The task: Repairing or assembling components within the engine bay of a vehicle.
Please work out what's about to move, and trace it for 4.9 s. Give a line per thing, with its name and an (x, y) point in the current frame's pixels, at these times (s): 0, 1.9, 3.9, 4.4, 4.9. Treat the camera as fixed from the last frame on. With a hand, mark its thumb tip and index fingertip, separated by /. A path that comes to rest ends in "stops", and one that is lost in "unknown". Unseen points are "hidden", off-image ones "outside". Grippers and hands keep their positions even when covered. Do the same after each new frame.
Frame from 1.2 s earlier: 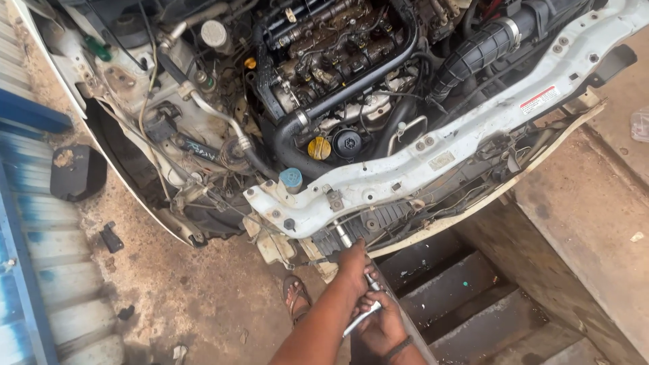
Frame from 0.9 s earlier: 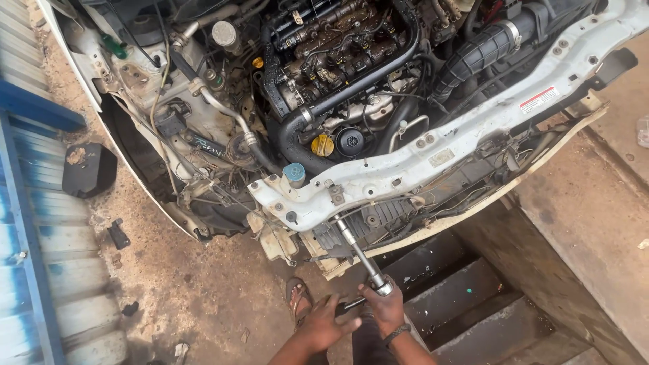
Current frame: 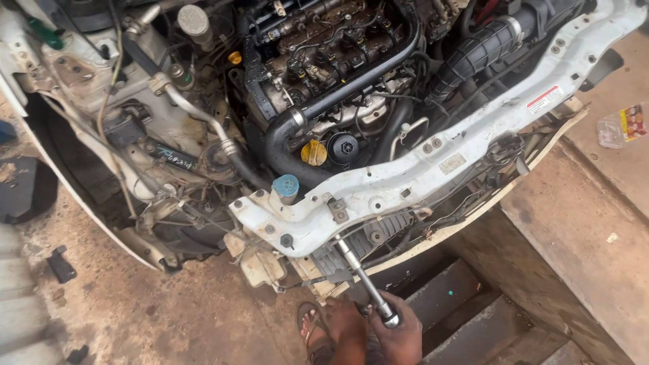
chrome ratchet wrench with extension and socket: (379, 300) (387, 285) (385, 296) (389, 301) (387, 288)
left hand: (360, 315)/(353, 303) (328, 334)/(316, 326) (347, 335)/(338, 306) (355, 337)/(344, 317) (338, 362)/(334, 344)
right hand: (373, 305)/(384, 289) (382, 289)/(375, 283) (382, 297)/(385, 287) (385, 305)/(382, 300) (387, 283)/(371, 287)

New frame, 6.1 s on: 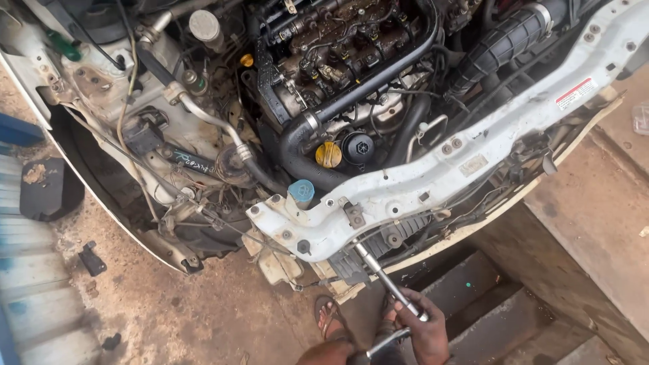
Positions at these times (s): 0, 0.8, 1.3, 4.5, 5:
chrome ratchet wrench with extension and socket: (408, 303) (398, 291) (410, 305) (421, 310) (420, 328)
left hand: (357, 344)/(357, 332) (360, 329)/(359, 313) unknown
right hand: (399, 298)/(393, 292) (392, 299)/(403, 280) (394, 312)/(395, 296) unknown

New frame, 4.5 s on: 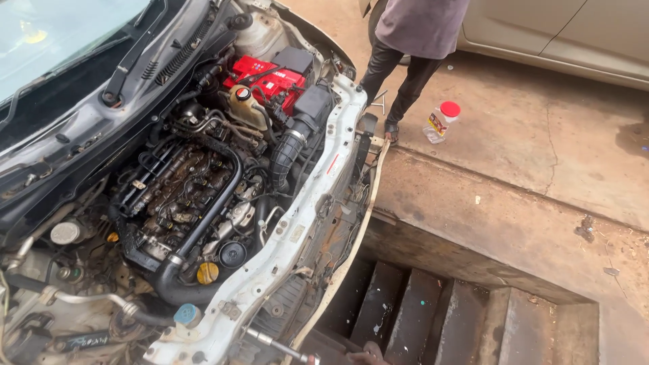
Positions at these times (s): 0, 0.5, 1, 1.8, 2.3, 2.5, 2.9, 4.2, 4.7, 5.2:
chrome ratchet wrench with extension and socket: (294, 354) outside outside outside (296, 359) outside outside (292, 358) (294, 360) outside

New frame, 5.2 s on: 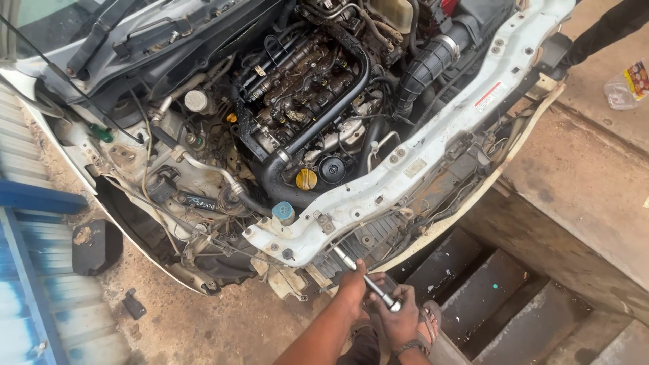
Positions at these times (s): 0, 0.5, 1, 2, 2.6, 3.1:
left hand: (356, 255)/(370, 266) (355, 258)/(369, 267) (353, 250)/(364, 260) (362, 260)/(365, 271) (380, 297)/(382, 294) (384, 300)/(385, 294)
right hand: (373, 290)/(390, 290) (382, 284)/(392, 289) (383, 285)/(386, 293) (387, 280)/(376, 290) (378, 266)/(374, 268) (325, 246)/(327, 259)

